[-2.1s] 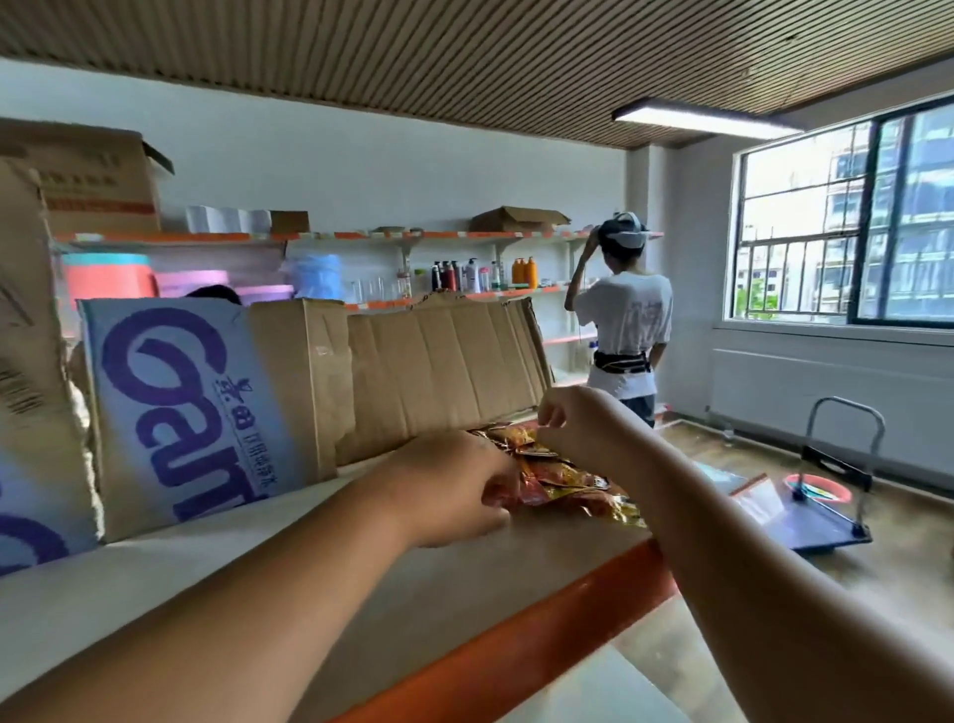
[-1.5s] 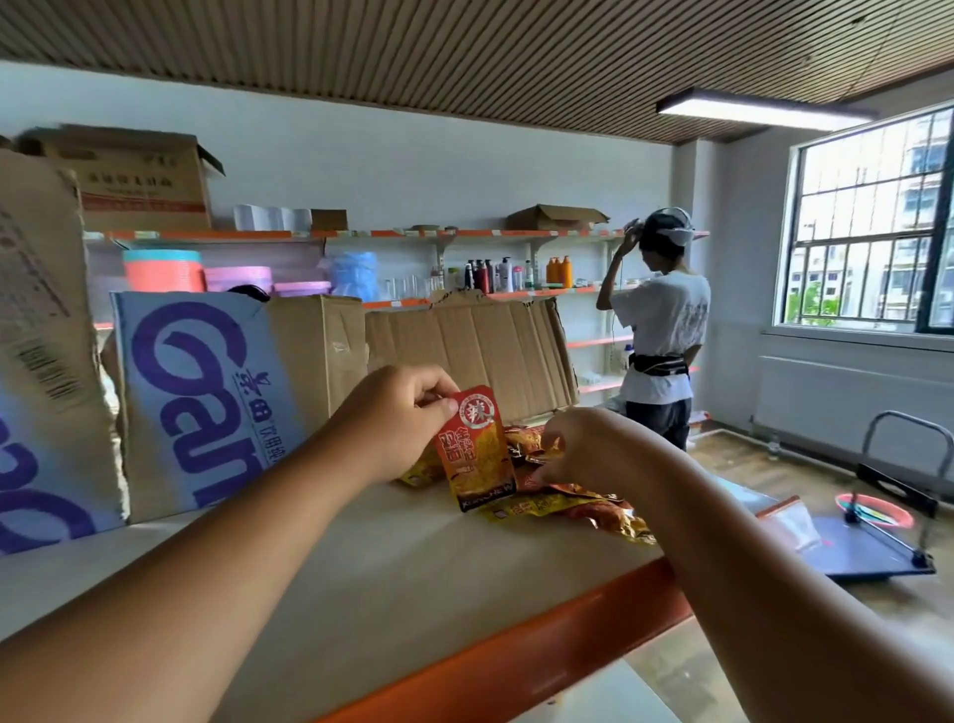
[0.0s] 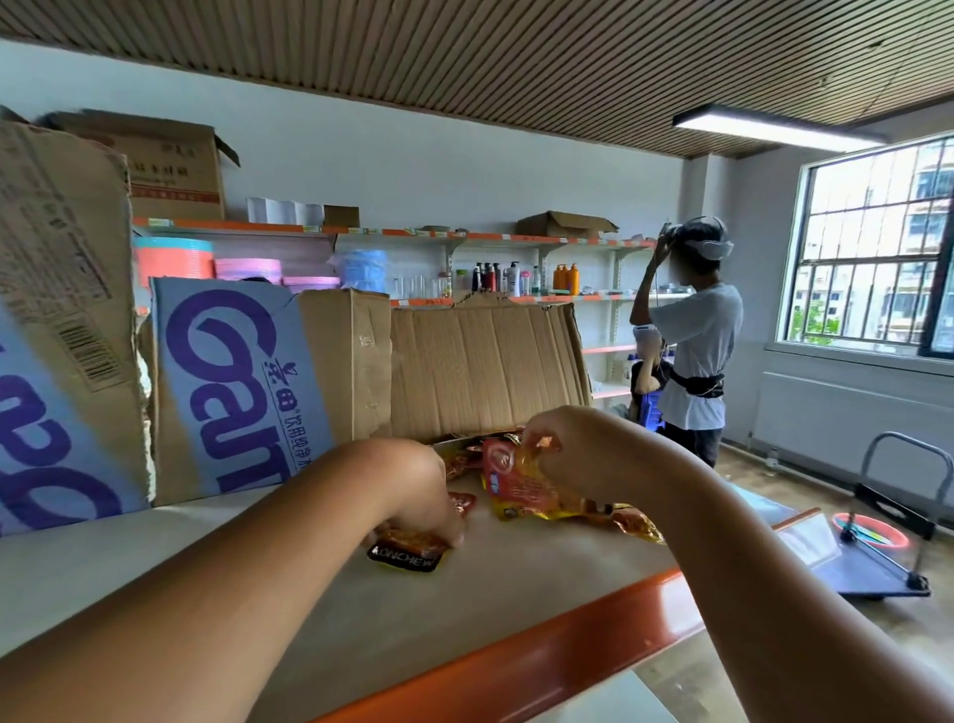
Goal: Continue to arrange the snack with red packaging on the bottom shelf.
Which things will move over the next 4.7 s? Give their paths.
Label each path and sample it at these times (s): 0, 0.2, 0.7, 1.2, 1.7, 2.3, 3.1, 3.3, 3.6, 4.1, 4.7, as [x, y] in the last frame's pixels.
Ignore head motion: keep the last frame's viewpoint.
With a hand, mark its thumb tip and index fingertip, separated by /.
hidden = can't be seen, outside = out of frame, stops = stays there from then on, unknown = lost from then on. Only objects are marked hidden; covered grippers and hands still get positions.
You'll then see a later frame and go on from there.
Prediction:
red snack packet: [419, 537] [415, 536] [422, 528] [408, 468] outside hidden hidden hidden hidden hidden hidden
red snack packet: [525, 483] [546, 510] [530, 497] [514, 453] [94, 498] hidden hidden hidden hidden hidden hidden
left hand: [464, 541]/[430, 504] [456, 538]/[426, 505] [458, 525]/[439, 498] [414, 476]/[409, 439] outside unknown
right hand: [532, 459]/[518, 454] [549, 467]/[536, 463] [523, 513]/[530, 482] [494, 469]/[510, 446] [68, 537]/[76, 507] unknown

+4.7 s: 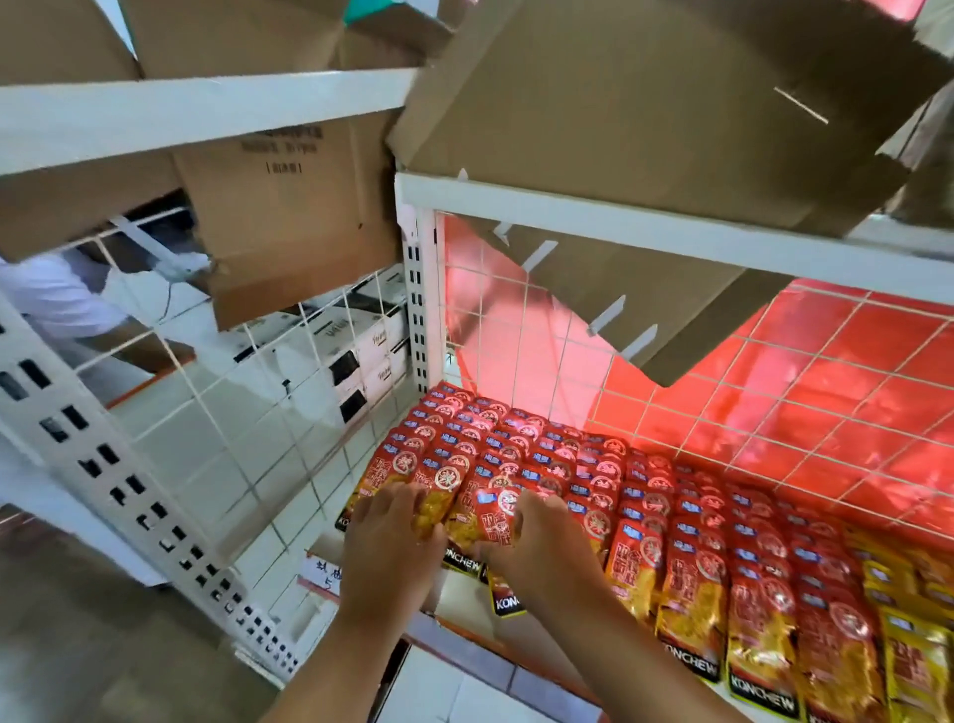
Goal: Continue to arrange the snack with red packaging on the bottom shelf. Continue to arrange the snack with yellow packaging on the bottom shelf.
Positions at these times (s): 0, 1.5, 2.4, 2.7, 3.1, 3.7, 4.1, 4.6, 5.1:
red snack packet: [502, 544] [475, 519] [481, 532] [471, 523] [471, 523] hidden hidden hidden hidden
left hand: [435, 525]/[421, 494] [485, 578]/[464, 521] [491, 562]/[468, 513] [516, 534]/[497, 494] [752, 492]/[723, 413] unknown
right hand: [471, 538]/[517, 524] [476, 534]/[487, 524] [480, 534]/[498, 525] [518, 523]/[532, 496] [784, 467]/[792, 421] unknown

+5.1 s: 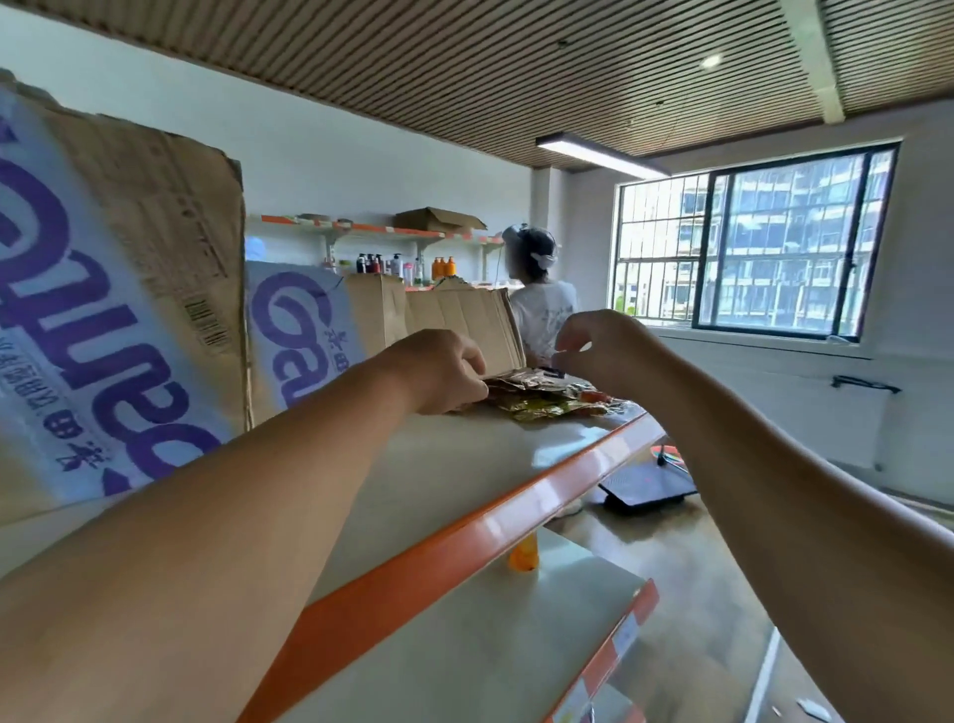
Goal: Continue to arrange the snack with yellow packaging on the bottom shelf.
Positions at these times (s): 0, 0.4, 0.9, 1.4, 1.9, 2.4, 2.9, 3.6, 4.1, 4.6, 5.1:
yellow snack packet: hidden hidden [510, 378] [500, 401] [508, 418] [496, 419] [490, 377] hidden hidden hidden hidden
yellow snack packet: hidden [547, 407] [541, 398] [513, 397] [518, 414] [524, 419] [497, 381] hidden hidden hidden hidden
left hand: [482, 386]/[487, 374] [487, 408]/[463, 402] [471, 396]/[460, 405] [441, 372]/[443, 384] [488, 435]/[449, 423] [473, 444]/[453, 421] [429, 418]/[426, 381] unknown
right hand: [552, 360]/[558, 355] [551, 410]/[540, 395] [530, 382]/[537, 388] [495, 369]/[479, 368] [512, 427]/[487, 402] [513, 429]/[494, 414] [492, 393]/[489, 376] outside unknown

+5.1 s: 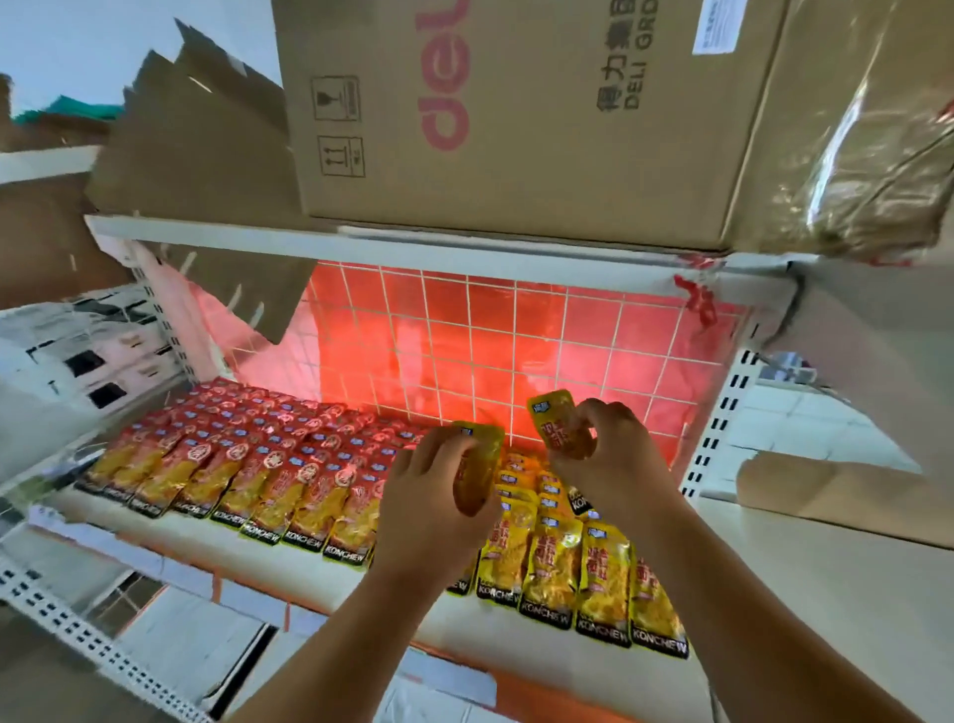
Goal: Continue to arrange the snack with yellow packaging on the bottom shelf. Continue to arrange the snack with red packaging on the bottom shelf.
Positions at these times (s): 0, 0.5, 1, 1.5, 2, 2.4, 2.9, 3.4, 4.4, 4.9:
yellow snack packet: [474, 471] [496, 549] [464, 542] [453, 536] [447, 527] [444, 531] [420, 547] [420, 547] hidden hidden
yellow snack packet: [566, 444] [678, 600] [546, 582] [497, 557] [493, 549] [490, 553] [508, 561] [508, 561] hidden hidden
left hand: [493, 495]/[475, 444] [515, 585]/[513, 526] [482, 570]/[479, 527] [477, 554]/[473, 527] [475, 556]/[470, 534] [474, 559]/[470, 533] [496, 447]/[506, 415] [884, 194]/[918, 123] unknown
right hand: [549, 456]/[568, 432] [656, 599]/[686, 591] [537, 587]/[562, 579] [487, 556]/[516, 549] [478, 544]/[516, 537] [485, 549]/[518, 542] [520, 429]/[542, 410] [933, 180]/outside unknown

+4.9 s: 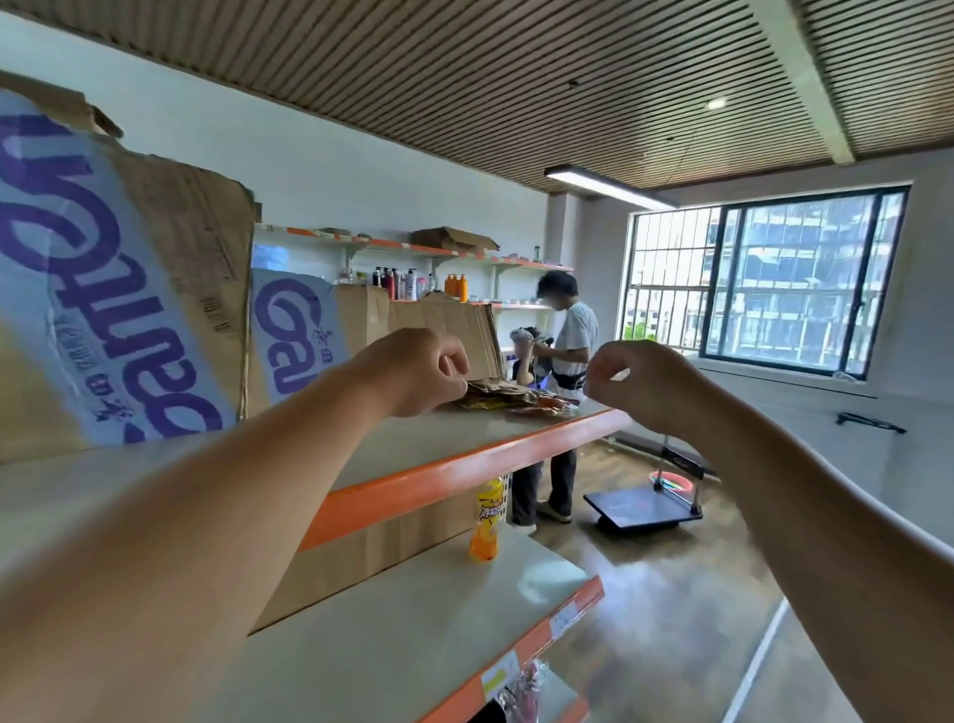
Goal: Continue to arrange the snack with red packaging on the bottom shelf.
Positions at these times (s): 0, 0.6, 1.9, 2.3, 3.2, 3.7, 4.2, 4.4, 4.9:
red snack packet: hidden hidden [511, 420] [514, 427] [498, 423] [512, 388] [483, 360] [416, 371] hidden
red snack packet: hidden [537, 404] [554, 409] [542, 383] [548, 412] [550, 393] [506, 366] [456, 374] outside
left hand: [462, 382]/[467, 376] [485, 371]/[485, 371] [502, 398]/[520, 406] [523, 411]/[523, 415] [513, 431]/[502, 414] [519, 404]/[514, 380] [509, 388]/[472, 364] [442, 406]/[402, 379] unknown
right hand: [584, 390]/[587, 389] [541, 379]/[543, 377] [539, 414]/[530, 392] [546, 383]/[532, 374] [549, 416]/[539, 403] [549, 402]/[549, 388] [505, 388]/[519, 368] [454, 402]/[470, 376] outside

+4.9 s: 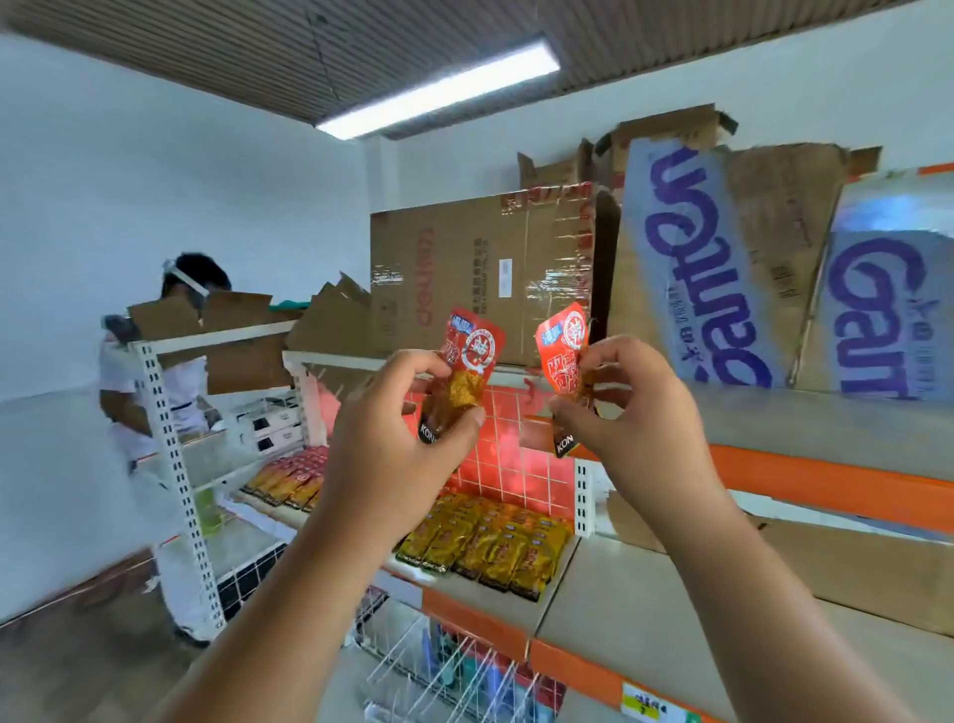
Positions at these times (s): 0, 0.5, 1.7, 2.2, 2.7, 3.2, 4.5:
red snack packet: [459, 376] [353, 400] [264, 474] [286, 482] [299, 482] [301, 484] [293, 479]
red snack packet: [566, 377] [406, 391] [309, 467] [313, 486] [314, 486] [303, 489] [305, 487]
left hand: [487, 415]/[459, 382] [372, 421]/[354, 397] [275, 483]/[270, 477] [295, 488]/[291, 478] [305, 492]/[304, 483] [303, 503]/[304, 493] [307, 481]/[316, 471]
right hand: [549, 402]/[580, 375] [397, 408]/[416, 393] [306, 473]/[320, 463] [311, 490]/[324, 479] [310, 490]/[325, 485] [303, 490]/[317, 489] [316, 467]/[333, 464]

